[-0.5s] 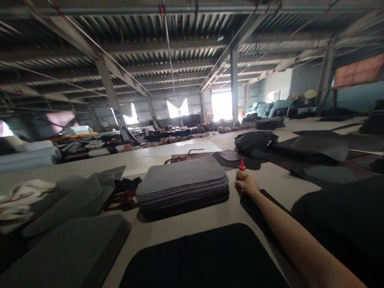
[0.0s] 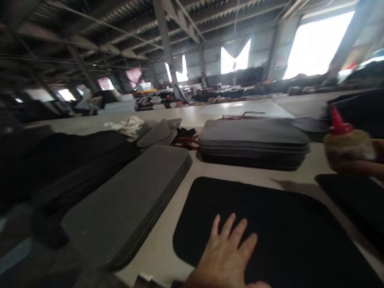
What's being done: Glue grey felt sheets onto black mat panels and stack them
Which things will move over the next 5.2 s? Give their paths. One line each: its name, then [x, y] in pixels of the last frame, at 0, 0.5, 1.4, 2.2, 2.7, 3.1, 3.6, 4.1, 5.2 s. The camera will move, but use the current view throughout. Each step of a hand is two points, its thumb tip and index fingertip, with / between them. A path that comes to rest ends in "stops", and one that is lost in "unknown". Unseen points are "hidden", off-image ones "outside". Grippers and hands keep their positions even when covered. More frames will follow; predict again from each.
glue bottle with red nozzle: hidden hidden [212, 224] [206, 188] [212, 191] [205, 204] [211, 175] [217, 167] [365, 192]
left hand: [258, 280]/[256, 238] outside/[257, 242] outside/[261, 235] outside/[256, 240] outside/[257, 239] outside/[256, 239] outside/[257, 240] outside/[258, 239] [226, 236]/[233, 218]

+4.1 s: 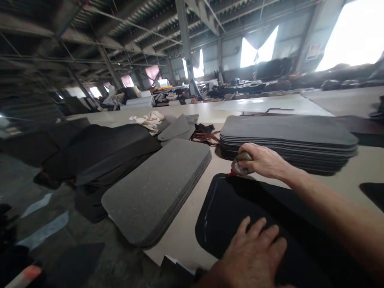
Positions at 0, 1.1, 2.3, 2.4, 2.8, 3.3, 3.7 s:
glue bottle with red nozzle: [241, 164] outside hidden hidden outside [280, 256] [241, 233]
left hand: outside/[290, 243] [252, 234]/[259, 217] [254, 234]/[252, 201] [253, 234]/[251, 201] [250, 217]/[253, 200] [236, 197]/[250, 196] [242, 205]/[248, 200]
right hand: [242, 161]/[240, 156] outside unknown

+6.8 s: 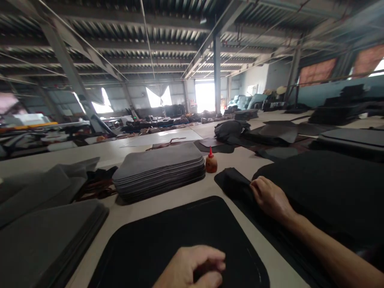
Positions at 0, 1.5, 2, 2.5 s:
black fabric strip: [255, 208] [263, 213] [266, 222] outside
left hand: [224, 277]/[227, 264] [259, 225]/[257, 223] [272, 279]/[272, 281] [208, 241]/[209, 251]
right hand: [252, 186]/[253, 189] [248, 193]/[242, 182] [236, 182]/[239, 181] [222, 181]/[216, 177]

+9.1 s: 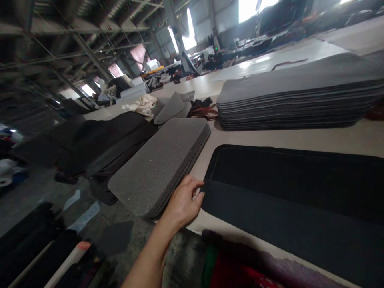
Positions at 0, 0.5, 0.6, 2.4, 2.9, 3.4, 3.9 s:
glue bottle with red nozzle: hidden outside outside hidden hidden [261, 199] [234, 201]
black fabric strip: [282, 224] [326, 229] [317, 232] hidden [279, 226] stops
left hand: [201, 194]/[206, 187] outside/[320, 229] outside/[317, 227] unknown

